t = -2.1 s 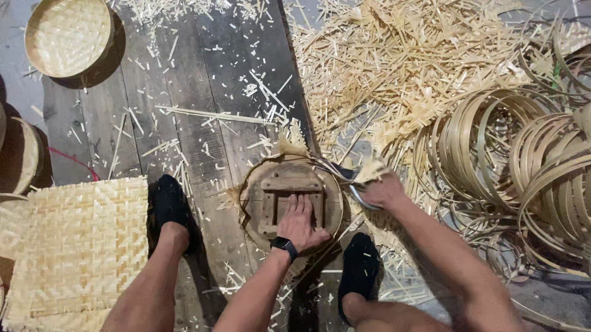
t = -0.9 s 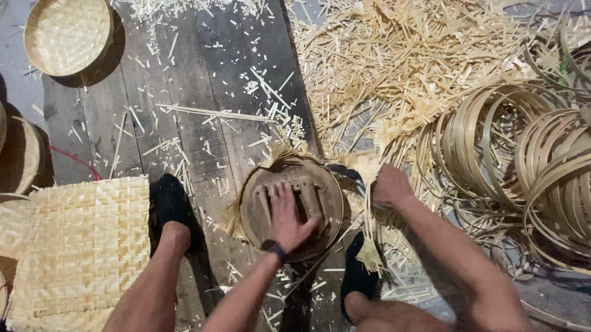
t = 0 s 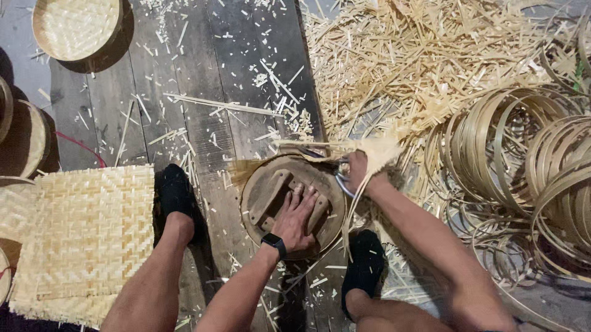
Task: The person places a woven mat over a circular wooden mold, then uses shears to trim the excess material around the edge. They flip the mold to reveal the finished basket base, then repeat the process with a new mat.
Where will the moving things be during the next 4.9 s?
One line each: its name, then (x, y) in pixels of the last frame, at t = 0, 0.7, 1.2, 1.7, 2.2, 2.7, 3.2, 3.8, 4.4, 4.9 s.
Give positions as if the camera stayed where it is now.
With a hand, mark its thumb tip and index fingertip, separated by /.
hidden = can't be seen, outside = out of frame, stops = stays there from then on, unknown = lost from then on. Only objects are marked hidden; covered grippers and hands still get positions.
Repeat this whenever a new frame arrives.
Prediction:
round wooden mold: (293, 206) (291, 206) (297, 208) (297, 211) (292, 217) (295, 216) (298, 215) (296, 217) (298, 193) (296, 194)
metal shears: (336, 166) (349, 176) (344, 175) (348, 174) (355, 177) (398, 126) (376, 173) (367, 169) stops
round woven bamboo tray: (293, 207) (291, 207) (296, 209) (297, 212) (292, 217) (296, 215) (298, 215) (296, 216) (296, 194) (294, 196)
left hand: (311, 238)/(316, 192) (324, 223)/(298, 192) (322, 237)/(307, 195) (300, 248)/(312, 207) (290, 247)/(312, 223) (306, 227)/(304, 219) (316, 162)/(307, 162) (274, 167)/(274, 175) (268, 232)/(266, 232) (280, 232)/(275, 230)
right hand: (350, 178)/(355, 163) (370, 184)/(372, 175) (361, 178)/(364, 172) (362, 177)/(369, 175) (368, 184)/(377, 182) (388, 144)/(401, 144) (378, 200)/(387, 186) (341, 215)/(348, 208) (349, 211)/(349, 208) (324, 205)/(333, 187)

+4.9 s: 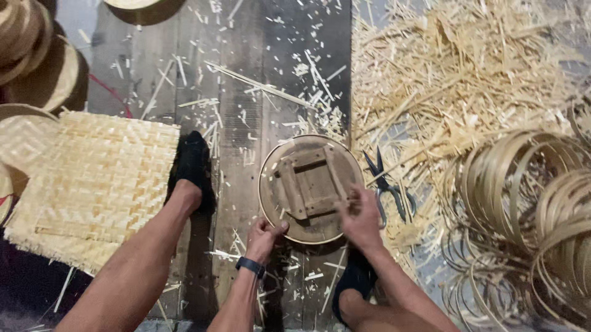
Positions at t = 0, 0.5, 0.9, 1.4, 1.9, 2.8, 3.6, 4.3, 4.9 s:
round wooden mold: (310, 189) (352, 195) (376, 195) (344, 203) hidden hidden hidden hidden hidden
round woven bamboo tray: (310, 190) (290, 191) (245, 6) outside hidden hidden hidden hidden hidden
square woven bamboo mat: (107, 179) (107, 179) (107, 179) (96, 183) (290, 159) (282, 175) (279, 175) (290, 170) (299, 193)
left hand: (286, 222)/(280, 220) (265, 222)/(262, 223) (239, 133)/(225, 118) (143, 179)/(141, 179) (279, 214)/(287, 202) (237, 187)/(227, 185) (242, 186)/(233, 181) (282, 209)/(282, 167) (304, 184)/(291, 150)
right hand: (337, 205)/(348, 190) (375, 197)/(363, 177) (407, 203)/(387, 189) (397, 198)/(374, 188) (361, 192)/(352, 195) (290, 206)/(289, 179) (290, 207)/(288, 180) (361, 191)/(369, 171) (557, 269)/(551, 254)

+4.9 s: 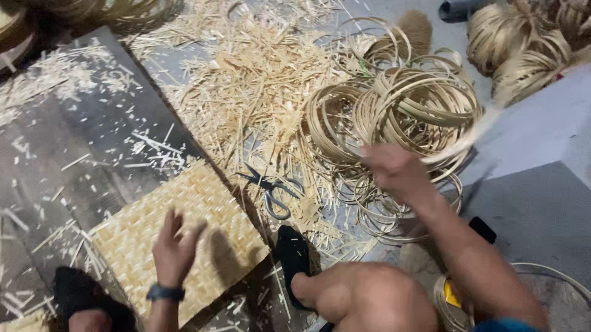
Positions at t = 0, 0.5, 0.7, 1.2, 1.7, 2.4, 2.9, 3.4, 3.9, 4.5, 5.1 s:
square woven bamboo mat: (180, 240) (180, 240) (180, 240) (180, 240) (180, 240) (180, 240) (180, 240) (180, 240) (180, 240) (180, 240) (172, 208)
thin bamboo hoop: (429, 138) (197, 193) (201, 206) (169, 172) (224, 271) (214, 245) (185, 229) (184, 219) (190, 213) (203, 223) (186, 206)
left hand: (196, 228)/(171, 209) (116, 209)/(139, 207) (122, 218)/(138, 225) (132, 240)/(151, 219) (127, 217)/(188, 237) (144, 223)/(175, 222) (98, 231)/(112, 246) (136, 248)/(131, 247) (154, 244)/(149, 246) (159, 246)/(157, 249) (165, 177)/(168, 176)
right hand: (373, 164)/(363, 158) (251, 117)/(251, 115) (234, 127)/(243, 142) (243, 136)/(247, 137) (180, 244)/(197, 213) (203, 193)/(204, 173) (240, 151)/(236, 167) (235, 185)/(235, 174) (238, 184)/(239, 178) (245, 188)/(247, 182) (194, 255)/(179, 241)

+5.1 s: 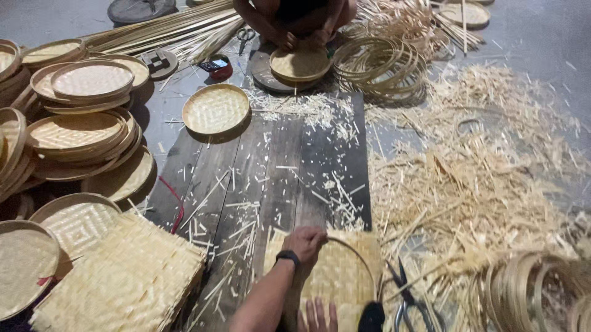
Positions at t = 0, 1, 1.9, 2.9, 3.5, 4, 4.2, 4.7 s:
square woven bamboo mat: (328, 275) (333, 295) (325, 291) (323, 279) (319, 274) (318, 303) (321, 282) (340, 299)
thin bamboo hoop: (331, 275) (338, 295) (327, 291) (322, 281) (319, 276) (318, 305) (321, 282) (340, 300)
left hand: (323, 234)/(322, 232) (327, 241)/(323, 244) (313, 238)/(309, 244) (283, 240)/(280, 256) (262, 248)/(257, 251) (261, 275)/(269, 282) (253, 265)/(265, 266) (294, 278)/(286, 274)
right hand: (293, 311)/(292, 289) (342, 249)/(341, 247) (343, 244)/(351, 245) (293, 329)/(294, 296) (370, 282)/(368, 274) (370, 288)/(366, 291) (388, 277)/(371, 280) (382, 294)/(388, 284)

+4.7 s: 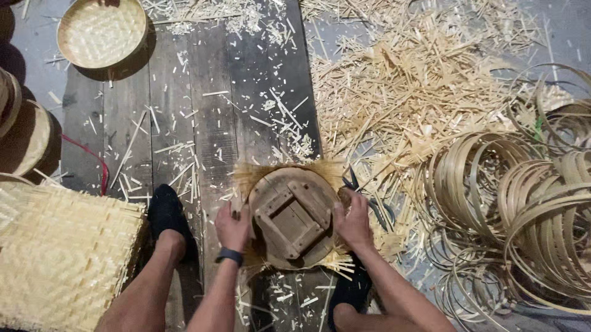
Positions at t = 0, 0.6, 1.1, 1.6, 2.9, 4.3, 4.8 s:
metal shears: (369, 201) (369, 201) (362, 203) (362, 206) (408, 159) (343, 207) (355, 205)
left hand: (248, 208)/(240, 205) (277, 230)/(264, 201) (315, 220)/(300, 193) (318, 218)/(284, 199) (309, 205)/(276, 200) (317, 222)/(289, 202) (316, 240)/(298, 209)
right hand: (333, 203)/(338, 193) (308, 221)/(306, 192) (375, 225)/(376, 214) (378, 216)/(374, 222) (395, 170)/(405, 178) (344, 211)/(359, 213) (356, 212)/(364, 211)

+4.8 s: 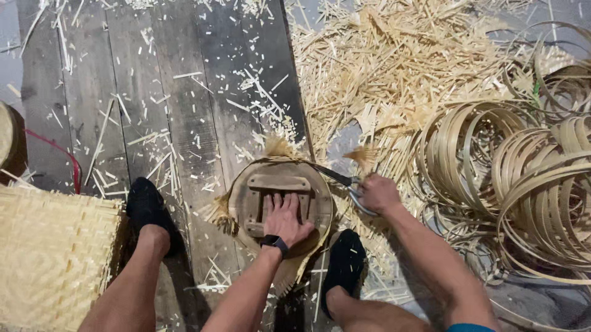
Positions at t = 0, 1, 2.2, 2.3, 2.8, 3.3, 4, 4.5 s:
metal shears: (351, 184) (339, 185) (341, 191) (342, 192) (338, 190) (320, 179) (340, 189) (340, 188)
left hand: (311, 223)/(291, 192) (292, 249)/(301, 211) (295, 248)/(304, 207) (295, 248)/(306, 211) (313, 225)/(284, 199) (308, 237)/(288, 202) (286, 257)/(293, 218) (277, 258)/(295, 228)
right hand: (352, 191)/(360, 189) (343, 192)/(353, 179) (347, 196)/(352, 190) (344, 198)/(352, 188) (343, 193)/(351, 186) (336, 189)/(346, 181) (343, 195)/(355, 196) (342, 195)/(351, 185)

